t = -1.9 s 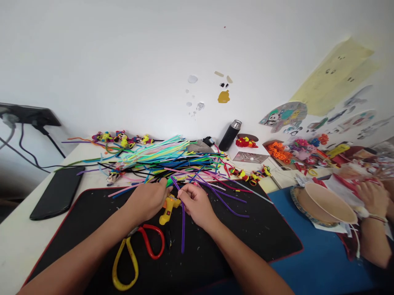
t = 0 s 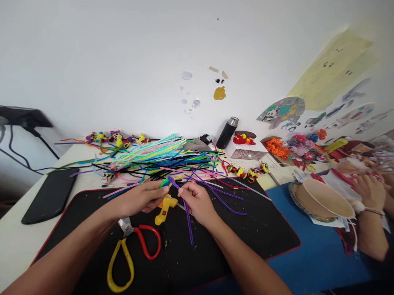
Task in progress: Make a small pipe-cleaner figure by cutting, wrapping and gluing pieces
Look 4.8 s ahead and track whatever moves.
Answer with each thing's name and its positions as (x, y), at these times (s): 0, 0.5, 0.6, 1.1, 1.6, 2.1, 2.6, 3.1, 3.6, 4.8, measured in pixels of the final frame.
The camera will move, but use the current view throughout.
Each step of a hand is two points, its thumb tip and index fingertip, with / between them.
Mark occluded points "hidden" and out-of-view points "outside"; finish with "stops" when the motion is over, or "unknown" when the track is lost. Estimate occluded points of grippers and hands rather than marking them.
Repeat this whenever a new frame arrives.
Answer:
green, yellow and blue pipe-cleaner bundle: (165, 183) (172, 189) (172, 188) (171, 183) (177, 190) (177, 193) (177, 193) (176, 195) (178, 194) (168, 181)
purple pipe cleaner: (186, 205) (184, 206) (184, 204) (190, 199) (186, 204) (180, 202) (179, 186) (180, 187) (181, 185) (169, 175)
left hand: (174, 187)/(157, 200) (176, 194)/(165, 207) (175, 193)/(164, 205) (176, 188)/(165, 199) (179, 195)/(171, 207) (174, 197)/(170, 212) (174, 195)/(170, 210) (173, 196)/(167, 211) (177, 190)/(180, 206) (181, 185)/(174, 188)
right hand: (177, 189)/(180, 197) (178, 187)/(178, 195) (180, 186)/(180, 194) (186, 183)/(185, 191) (182, 186)/(182, 194) (180, 188)/(178, 194) (181, 188)/(178, 197) (182, 191)/(173, 200) (184, 186)/(180, 195) (173, 177)/(170, 178)

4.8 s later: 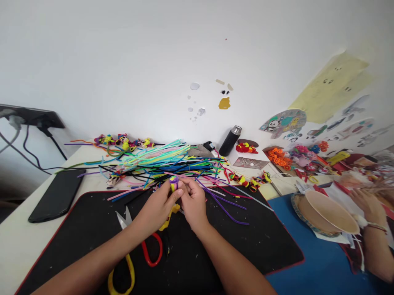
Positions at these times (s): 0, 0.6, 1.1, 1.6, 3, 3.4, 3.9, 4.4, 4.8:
green, yellow and blue pipe-cleaner bundle: (173, 186) (172, 185) (170, 183) (173, 183) (177, 194) stops
purple pipe cleaner: (174, 180) (176, 182) (175, 182) (177, 182) (182, 188) stops
left hand: (185, 191)/(178, 194) (179, 185)/(174, 197) (174, 185)/(170, 192) (179, 182)/(169, 194) (179, 189)/(170, 205) (180, 189)/(173, 204) (179, 189)/(172, 206) (179, 193)/(170, 206) (180, 192)/(172, 208)
right hand: (178, 183)/(175, 184) (181, 184)/(179, 190) (180, 187)/(178, 193) (181, 187)/(180, 193) (185, 190)/(185, 199) (185, 190)/(185, 199) (183, 190)/(181, 196) (184, 192)/(177, 195) (183, 189)/(177, 194)

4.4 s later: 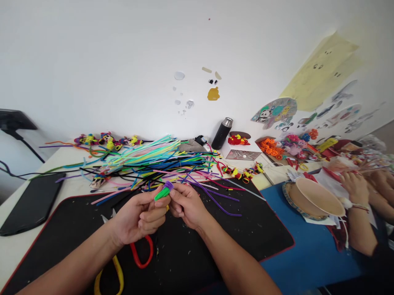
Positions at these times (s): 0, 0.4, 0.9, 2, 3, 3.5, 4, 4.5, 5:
green, yellow and blue pipe-cleaner bundle: (163, 193) (163, 192) (164, 188) (160, 191) (157, 186) (158, 187) (157, 187) (158, 190) (164, 198)
purple pipe cleaner: (169, 186) (169, 183) (168, 183) (165, 185) (168, 192) (167, 193) (168, 192) (169, 191) (169, 195)
left hand: (164, 192)/(156, 207) (166, 191)/(159, 208) (171, 191)/(159, 205) (167, 193)/(162, 201) (158, 192)/(155, 193) (159, 192)/(155, 196) (168, 191)/(153, 201) (168, 194)/(150, 206) (167, 204)/(155, 216)
right hand: (170, 191)/(163, 194) (169, 188)/(165, 193) (168, 187)/(168, 190) (165, 188)/(168, 193) (167, 190)/(168, 199) (167, 190)/(169, 200) (168, 193)/(169, 202) stops

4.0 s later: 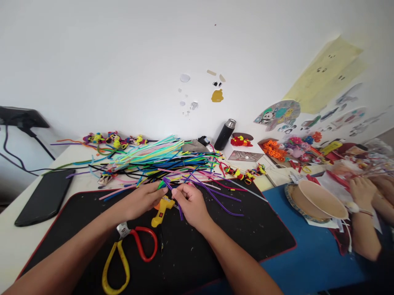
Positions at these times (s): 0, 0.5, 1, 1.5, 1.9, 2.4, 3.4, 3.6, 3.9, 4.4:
green, yellow and blue pipe-cleaner bundle: (162, 184) (164, 187) (169, 194) (170, 199) (171, 198) (172, 193) (167, 190) (166, 190) (166, 189) (163, 185)
purple pipe cleaner: (172, 190) (173, 189) (174, 192) (173, 193) (173, 192) (175, 185) (170, 184) stops
left hand: (173, 188)/(158, 198) (173, 191)/(156, 203) (173, 200)/(160, 212) (170, 201)/(161, 216) (172, 201)/(165, 214) (176, 187)/(171, 199) (174, 193)/(168, 197) (172, 191)/(166, 198) (172, 191)/(167, 198) (170, 190)/(162, 198)
right hand: (172, 190)/(173, 200) (173, 189)/(175, 198) (174, 192)/(176, 199) (174, 196)/(164, 198) (175, 195)/(169, 198) (177, 187)/(173, 189) (172, 187)/(170, 186) (171, 187)/(170, 187) (171, 187)/(170, 188) (172, 189)/(174, 196)

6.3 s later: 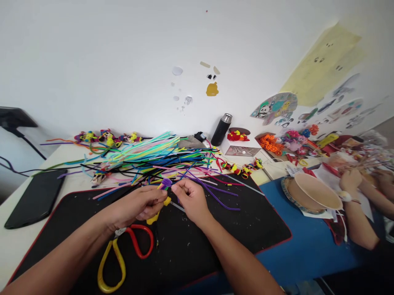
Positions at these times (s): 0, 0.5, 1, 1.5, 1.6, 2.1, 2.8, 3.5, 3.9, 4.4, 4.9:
green, yellow and blue pipe-cleaner bundle: (162, 186) (167, 189) (167, 195) (168, 188) (166, 189) (163, 188) (158, 183) (159, 183) (164, 187) (167, 192) (167, 196)
purple pipe cleaner: (167, 183) (169, 184) (168, 188) (170, 182) (170, 182) (166, 181) (163, 179) (164, 179) (168, 183) (170, 187) (170, 190)
left hand: (172, 191)/(151, 207) (171, 195)/(156, 208) (167, 199)/(157, 212) (175, 190)/(164, 201) (176, 194)/(164, 202) (169, 191)/(161, 203) (167, 186)/(156, 198) (167, 187)/(152, 203) (168, 191)/(160, 204) (166, 197)/(157, 209) (165, 198)/(157, 211)
right hand: (172, 186)/(175, 194) (172, 185)/(175, 192) (170, 190)/(162, 195) (171, 183)/(170, 187) (170, 183)/(169, 188) (166, 187)/(169, 191) (168, 188)/(172, 196) (168, 186)/(173, 195) (170, 186)/(173, 194) (172, 191)/(172, 196) (173, 193)/(165, 195)

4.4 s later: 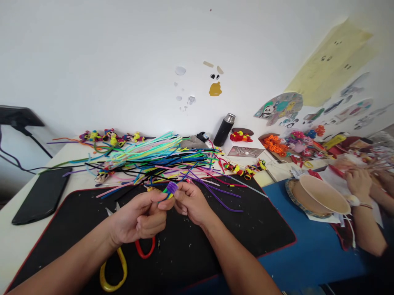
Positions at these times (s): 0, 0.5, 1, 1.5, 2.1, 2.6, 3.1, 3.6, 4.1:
green, yellow and blue pipe-cleaner bundle: (168, 193) (169, 197) (169, 194) (167, 190) (164, 193) (164, 189) (159, 185) (159, 183) (158, 182)
purple pipe cleaner: (172, 188) (172, 190) (174, 184) (167, 181) (171, 185) (169, 184) (166, 180) stops
left hand: (167, 197)/(158, 210) (167, 198)/(158, 211) (174, 186)/(164, 209) (173, 186)/(161, 203) (168, 191)/(161, 206) (170, 190)/(159, 203) (169, 187)/(155, 199) (168, 184)/(154, 197) (167, 184)/(153, 195)
right hand: (173, 191)/(173, 196) (174, 193)/(166, 196) (174, 186)/(171, 192) (171, 183)/(170, 187) (172, 187)/(167, 190) (168, 185)/(172, 189) (168, 184)/(172, 192) (169, 186)/(175, 195) (169, 188)/(174, 197)

